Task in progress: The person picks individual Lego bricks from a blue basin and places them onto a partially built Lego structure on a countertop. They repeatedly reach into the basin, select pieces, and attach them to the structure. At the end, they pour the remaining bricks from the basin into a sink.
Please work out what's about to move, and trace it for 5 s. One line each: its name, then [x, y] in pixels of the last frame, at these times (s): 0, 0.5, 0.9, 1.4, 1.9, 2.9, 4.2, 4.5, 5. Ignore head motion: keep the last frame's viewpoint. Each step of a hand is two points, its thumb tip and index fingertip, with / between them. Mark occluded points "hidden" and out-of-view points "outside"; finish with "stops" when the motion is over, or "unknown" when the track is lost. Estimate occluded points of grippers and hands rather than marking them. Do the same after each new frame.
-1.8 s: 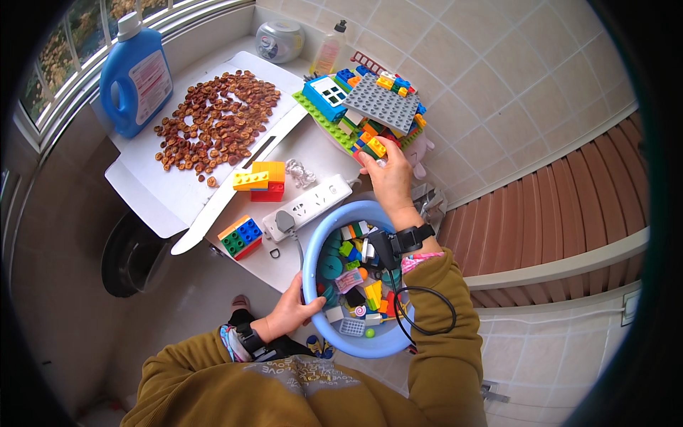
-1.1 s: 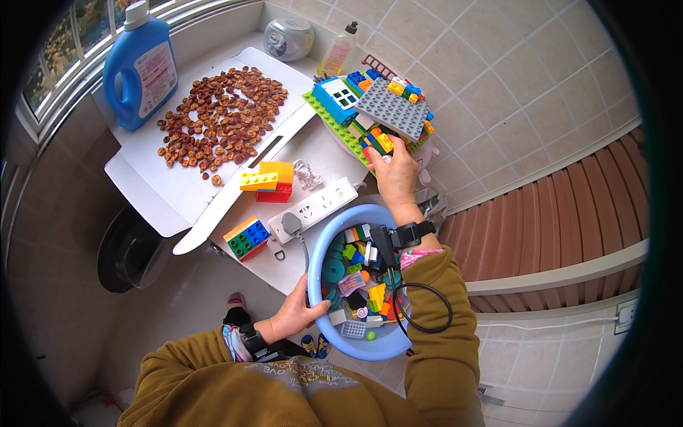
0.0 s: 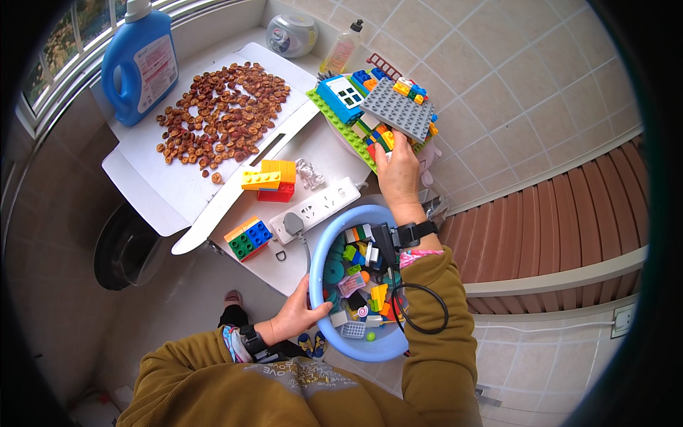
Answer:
red, green and yellow brick stack: [383, 144] [380, 144] [408, 157] [402, 160] [400, 162] stops
white and blue striped brick stack: [382, 241] [382, 241] [382, 241] [382, 241] [382, 241] [382, 241] [381, 246] [386, 238] [363, 228]
crumpled white wipe: [388, 156] [387, 157] [418, 171] [418, 171] [416, 175] [410, 181] [388, 251] [381, 250] [368, 248]
right hand: [377, 145]/[391, 129] [375, 146]/[387, 128] [403, 157]/[416, 144] [406, 161]/[414, 150] [406, 163]/[414, 154] [398, 171]/[413, 154] [378, 251]/[382, 239] [381, 237]/[379, 237] [356, 228]/[355, 227]

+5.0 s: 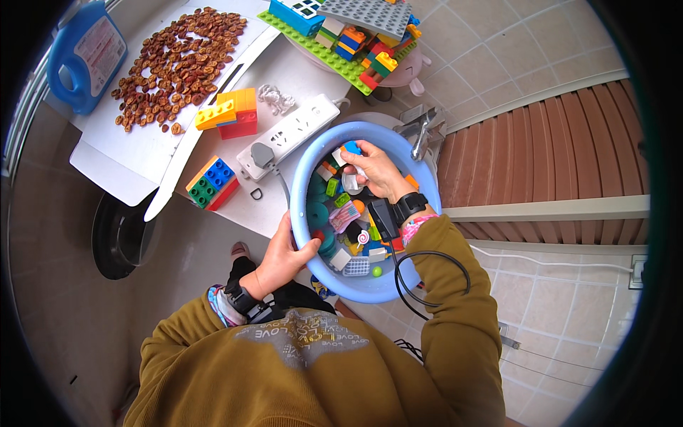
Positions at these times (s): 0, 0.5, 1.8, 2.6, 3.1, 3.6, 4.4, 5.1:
white and blue striped brick stack: [351, 151] [326, 175] [427, 192] [422, 225] [393, 241] [334, 234] [403, 197] [433, 181]
crumpled white wipe: [361, 173] [338, 177] [451, 214] [431, 245] [414, 249] hidden hidden hidden
left hand: [320, 242]/[306, 208] [320, 241]/[305, 206] [310, 237]/[301, 209] [309, 231]/[300, 204] [309, 235]/[298, 207] [312, 235]/[302, 210] [317, 236]/[303, 207] [316, 238]/[303, 210]
right hand: [343, 151]/[343, 150] [318, 180]/[317, 171] [432, 208]/[438, 191] [416, 236]/[423, 226] [400, 248]/[402, 240] [342, 244]/[334, 230] [400, 203]/[403, 186] [419, 197]/[420, 175]

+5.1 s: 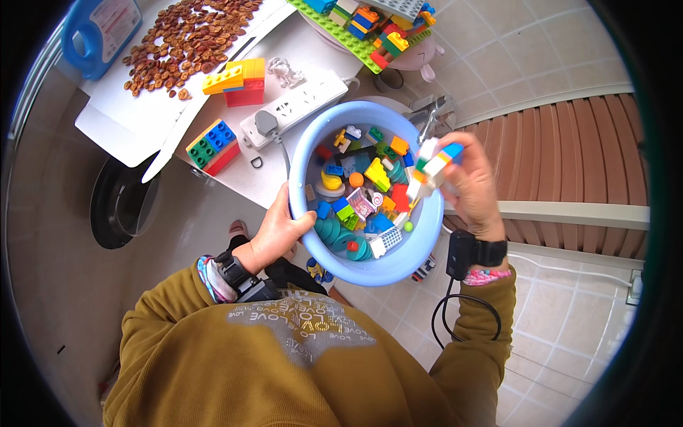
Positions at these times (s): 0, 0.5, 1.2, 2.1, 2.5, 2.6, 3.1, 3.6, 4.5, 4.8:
white and blue striped brick stack: [438, 161] [429, 171] [435, 175] [426, 190] [435, 186] [438, 187] [434, 185] [417, 205] [415, 192] [417, 167]
crumpled white wipe: hidden hidden hidden [434, 201] [448, 200] [448, 201] [446, 200] [425, 212] [430, 197] [435, 174]
right hand: [422, 178]/[424, 156] [411, 182]/[416, 165] [436, 179]/[440, 169] [428, 187]/[437, 174] [424, 197]/[432, 184] [434, 188]/[443, 179] [429, 191]/[442, 169] [412, 211]/[416, 190] [410, 199]/[418, 180] [411, 175]/[420, 155]

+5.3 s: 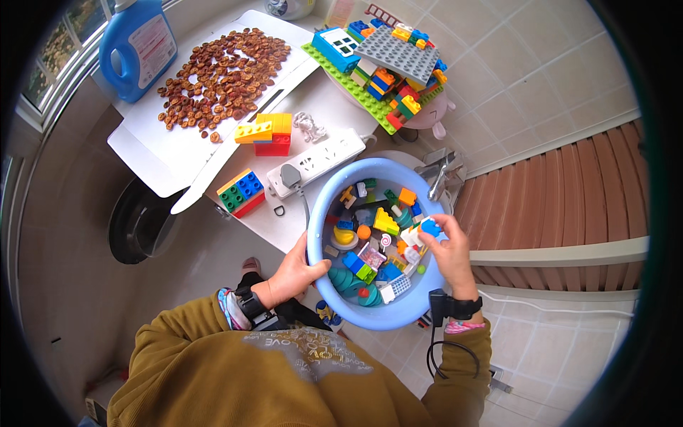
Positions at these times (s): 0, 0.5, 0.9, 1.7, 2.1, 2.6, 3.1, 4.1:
white and blue striped brick stack: [423, 231] [459, 222] [418, 231] [409, 195] [344, 121] [333, 116] stops
crumpled white wipe: [413, 254] [399, 258] [399, 258] [399, 258] hidden hidden hidden hidden
right hand: [415, 238]/[424, 220] [466, 225]/[471, 213] [414, 240]/[421, 223] [406, 203]/[418, 183] [345, 133]/[350, 107] [331, 122]/[337, 100] [337, 126]/[339, 103] [339, 126]/[342, 104]

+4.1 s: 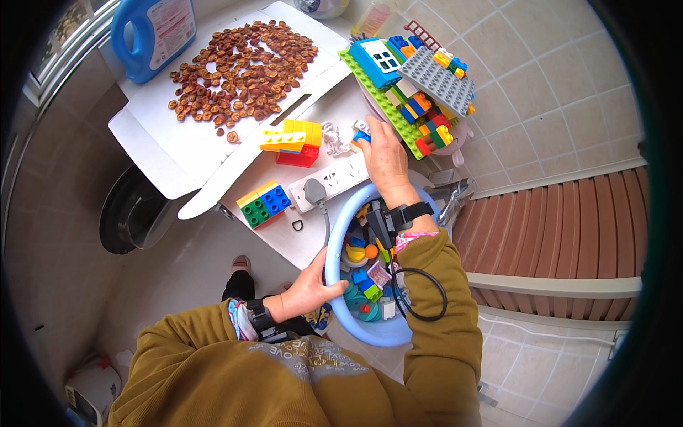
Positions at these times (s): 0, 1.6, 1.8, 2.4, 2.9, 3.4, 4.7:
crumpled white wipe: hidden [423, 272] [426, 274] [432, 275] [445, 262] [426, 247] [450, 269]
left hand: [347, 285]/[340, 247] [340, 281]/[331, 245] [340, 282]/[331, 246] [339, 280]/[329, 245] [335, 278]/[327, 247] [335, 278]/[329, 249] [328, 275]/[326, 250]
right hand: [361, 141]/[369, 119] [419, 279]/[420, 271] [419, 281]/[411, 268] [426, 273]/[422, 264] [436, 261]/[438, 242] [420, 250]/[411, 243] [438, 264]/[448, 250]

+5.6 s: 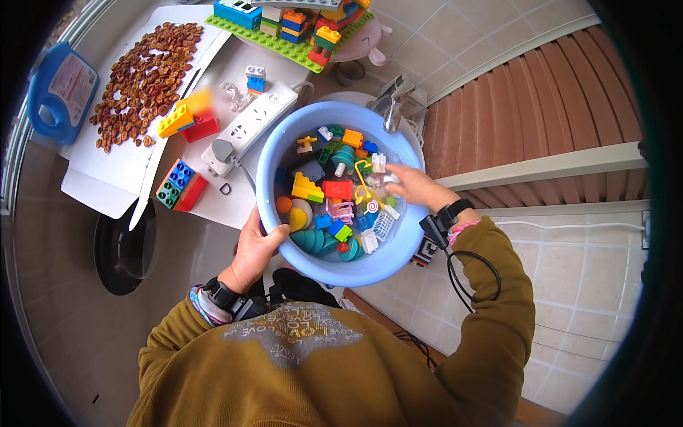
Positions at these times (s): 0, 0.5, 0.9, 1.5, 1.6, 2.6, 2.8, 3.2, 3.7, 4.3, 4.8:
crumpled white wipe: [391, 179] [394, 186] [383, 195] hidden hidden hidden hidden hidden hidden hidden hidden
left hand: [288, 227]/[280, 202] [293, 228]/[284, 203] [291, 229]/[280, 200] [284, 223]/[276, 201] [283, 224]/[276, 202] [281, 220]/[278, 195] [282, 221]/[281, 197] [285, 220]/[283, 200] [283, 216]/[281, 194] stops
right hand: [387, 185]/[387, 179] [389, 191]/[388, 184] [380, 196]/[377, 195] [378, 188]/[388, 199] [380, 187]/[390, 196] [416, 175]/[415, 157] [390, 165]/[380, 141] [353, 166]/[343, 132] [358, 179]/[343, 154] [336, 170]/[327, 135] [332, 160]/[337, 125]

